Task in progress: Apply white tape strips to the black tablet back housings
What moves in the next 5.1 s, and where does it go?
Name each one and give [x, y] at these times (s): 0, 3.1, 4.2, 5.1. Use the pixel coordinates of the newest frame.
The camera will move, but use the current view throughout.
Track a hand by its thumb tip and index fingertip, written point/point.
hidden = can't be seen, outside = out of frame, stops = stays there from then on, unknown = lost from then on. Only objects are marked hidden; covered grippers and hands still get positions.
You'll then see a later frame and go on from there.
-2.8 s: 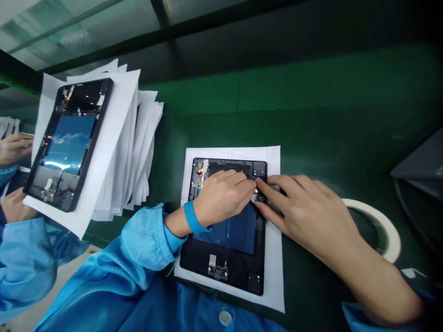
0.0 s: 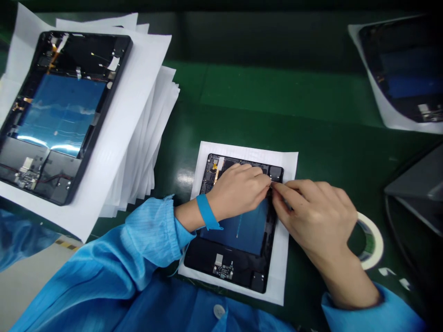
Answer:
black tablet housing with white paper sheet: [410, 70] [237, 228] [234, 223] [234, 223]
white tape strip: hidden hidden [389, 270] [220, 159]
left hand: [268, 186]/[261, 190] [192, 269]/[211, 246] [219, 215]/[224, 204] [220, 191]/[221, 170]
right hand: [277, 191]/[276, 186] [255, 320]/[233, 292] [380, 278]/[383, 269] [230, 165]/[228, 159]

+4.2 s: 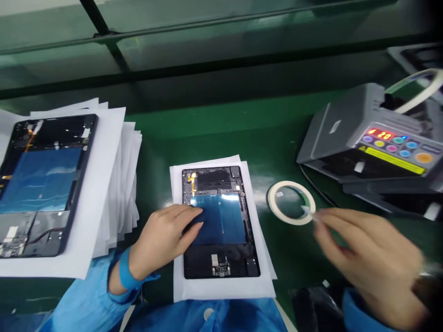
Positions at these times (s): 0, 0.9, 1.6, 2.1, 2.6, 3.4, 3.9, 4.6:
white tape strip: [314, 217] [193, 179] [192, 180] [193, 179] stops
white tape strip: [359, 167] [359, 167] [359, 167] [359, 167] [359, 167] [303, 187] hidden hidden
left hand: [199, 222]/[203, 213] [199, 205]/[196, 188] [198, 203]/[195, 189] [198, 204]/[195, 184] [194, 198]/[194, 183] [194, 194]/[194, 182] [239, 193]/[231, 191] [233, 188]/[232, 191]
right hand: [321, 227]/[315, 219] [200, 181]/[197, 178] [199, 182]/[198, 179] [201, 187]/[196, 182] [305, 190]/[306, 172] [303, 192]/[303, 193] [249, 197]/[242, 185] [243, 200]/[238, 184]

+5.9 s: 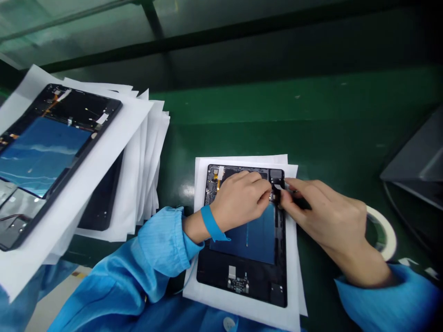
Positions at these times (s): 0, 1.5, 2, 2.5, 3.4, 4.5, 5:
white tape strip: [278, 187] [276, 186] [275, 186] [275, 186] [274, 179] [272, 185] [272, 185]
left hand: [269, 191]/[263, 196] [270, 188]/[263, 194] [271, 188]/[264, 194] [271, 190]/[264, 194] [266, 184]/[262, 191] [224, 188]/[223, 193] [228, 192]/[227, 196]
right hand: [286, 189]/[288, 183] [281, 192]/[278, 189] [280, 195]/[278, 191] [282, 202]/[277, 190] [281, 200]/[273, 186] [307, 176]/[311, 167] unknown

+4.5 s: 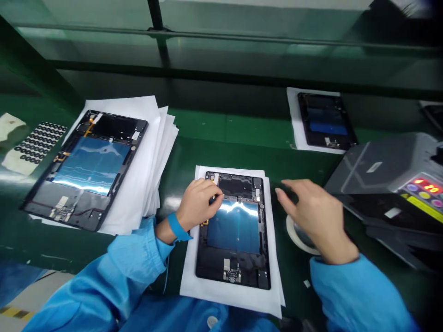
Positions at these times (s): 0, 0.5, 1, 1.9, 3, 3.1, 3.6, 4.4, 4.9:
black tablet housing with white paper sheet: [325, 120] hidden hidden [257, 245] [244, 241] stops
white tape strip: [392, 213] [392, 213] [392, 213] [392, 213] [392, 213] [397, 203] [394, 211] hidden hidden
left hand: [220, 193]/[219, 198] [223, 197]/[222, 201] [221, 181]/[223, 184] [236, 274]/[236, 253] [199, 211]/[201, 187] [198, 211]/[201, 187] [197, 209]/[201, 188] [259, 208]/[250, 211] [260, 206]/[251, 210]

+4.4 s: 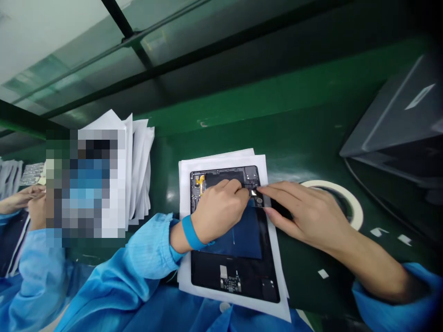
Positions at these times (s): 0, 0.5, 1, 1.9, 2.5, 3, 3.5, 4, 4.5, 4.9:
left hand: [247, 196]/[240, 200] [247, 194]/[241, 200] [257, 197]/[250, 200] [250, 191]/[247, 195] [251, 192]/[249, 197] stops
right hand: [267, 204]/[260, 191] [268, 204]/[260, 190] [269, 203]/[259, 188] [260, 207]/[257, 191] [261, 211]/[257, 196] [263, 211]/[257, 197] [270, 192]/[269, 185] [271, 193]/[267, 188] [268, 195]/[263, 191] [267, 195]/[260, 192]

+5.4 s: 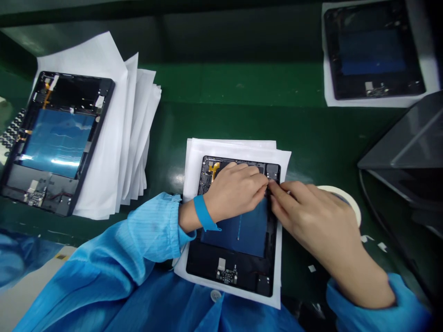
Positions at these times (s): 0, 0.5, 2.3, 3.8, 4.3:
white tape strip: hidden outside hidden [215, 165] [212, 165]
left hand: [265, 185]/[258, 189] [265, 184]/[257, 187] [213, 190]/[214, 169] [214, 191]/[215, 173] [214, 190]/[213, 175]
right hand: [275, 196]/[273, 184] [295, 210]/[301, 195] unknown

